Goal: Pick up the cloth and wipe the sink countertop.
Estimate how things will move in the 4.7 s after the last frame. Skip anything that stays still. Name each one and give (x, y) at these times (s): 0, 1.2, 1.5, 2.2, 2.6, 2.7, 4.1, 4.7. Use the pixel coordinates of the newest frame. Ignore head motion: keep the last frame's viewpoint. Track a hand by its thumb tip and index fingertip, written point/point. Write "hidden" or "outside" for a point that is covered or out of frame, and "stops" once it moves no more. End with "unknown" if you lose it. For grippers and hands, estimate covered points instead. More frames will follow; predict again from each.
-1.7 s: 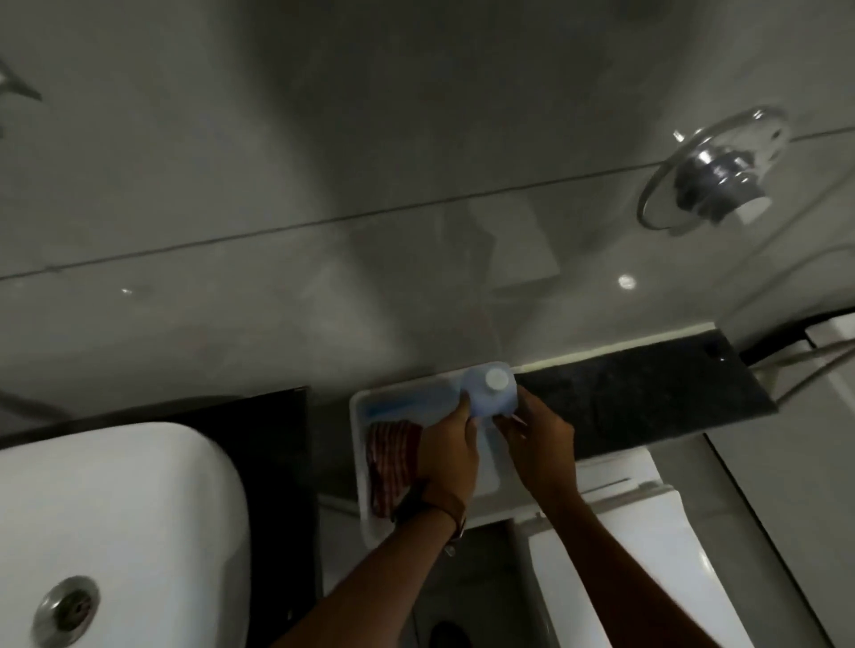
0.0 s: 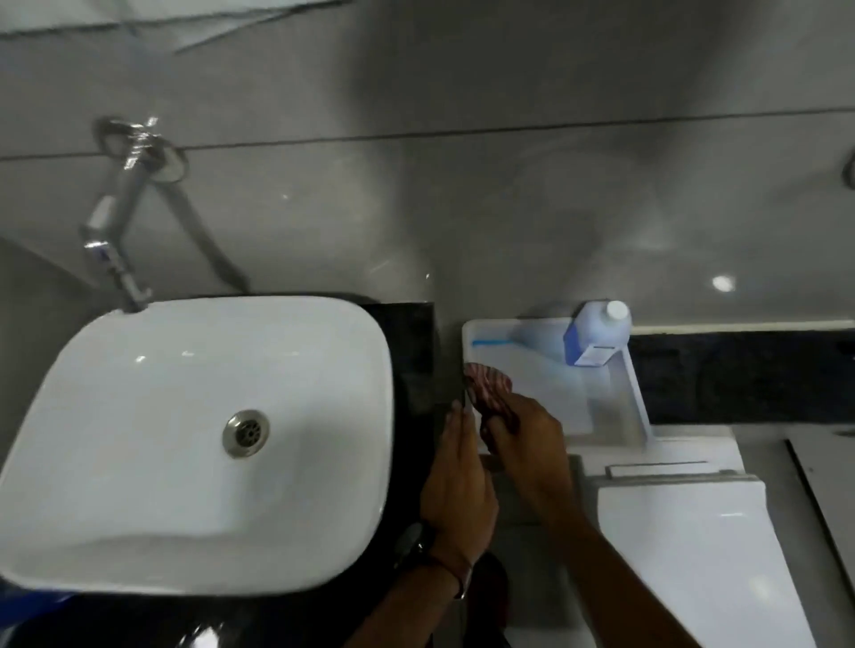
red striped cloth: (489, 393) (287, 602) (122, 600) (374, 561) (277, 585) (181, 600) (143, 600) (148, 598)
left hand: (475, 466)/(458, 411) outside/(81, 618) outside/(89, 612) outside/(87, 611) outside/(86, 611) outside/(85, 612) outside/(89, 611) outside/(87, 614)
right hand: (496, 418)/(494, 410) outside/(293, 585) outside/(109, 595) (367, 590)/(377, 537) (269, 631)/(271, 582) (182, 647)/(175, 594) outside/(139, 583) outside/(150, 587)

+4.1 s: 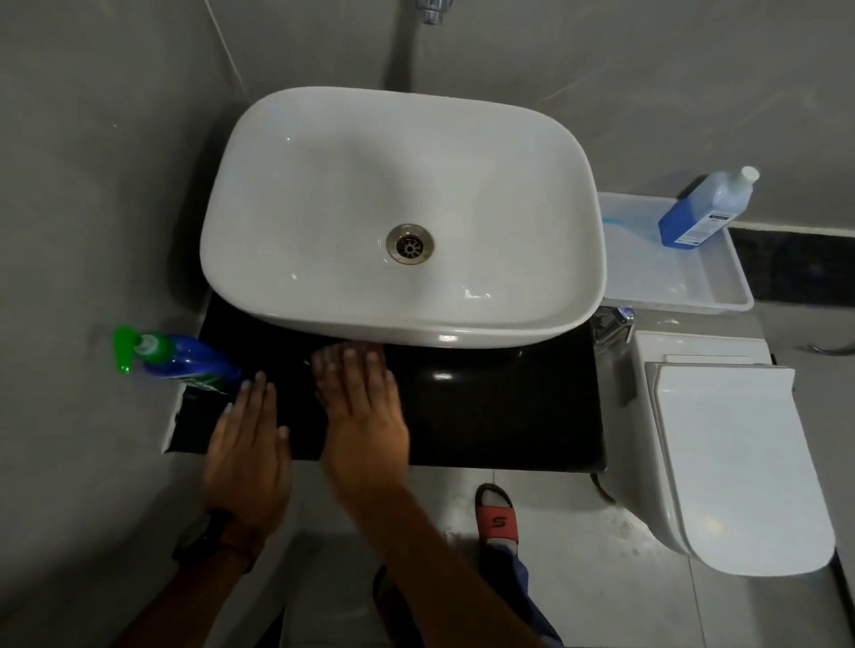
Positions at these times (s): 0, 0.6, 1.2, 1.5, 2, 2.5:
red striped cloth: (346, 365) (344, 367) (564, 367) (642, 335) (652, 231) (606, 237)
left hand: (278, 429)/(265, 388) (278, 431)/(264, 390) (535, 399)/(511, 364) (622, 347)/(602, 309) (621, 219)/(593, 192) (593, 228)/(565, 198)
right hand: (335, 414)/(332, 356) (343, 421)/(337, 364) (551, 432)/(560, 373) (623, 382)/(636, 332) (629, 264)/(658, 220) (578, 268)/(603, 228)

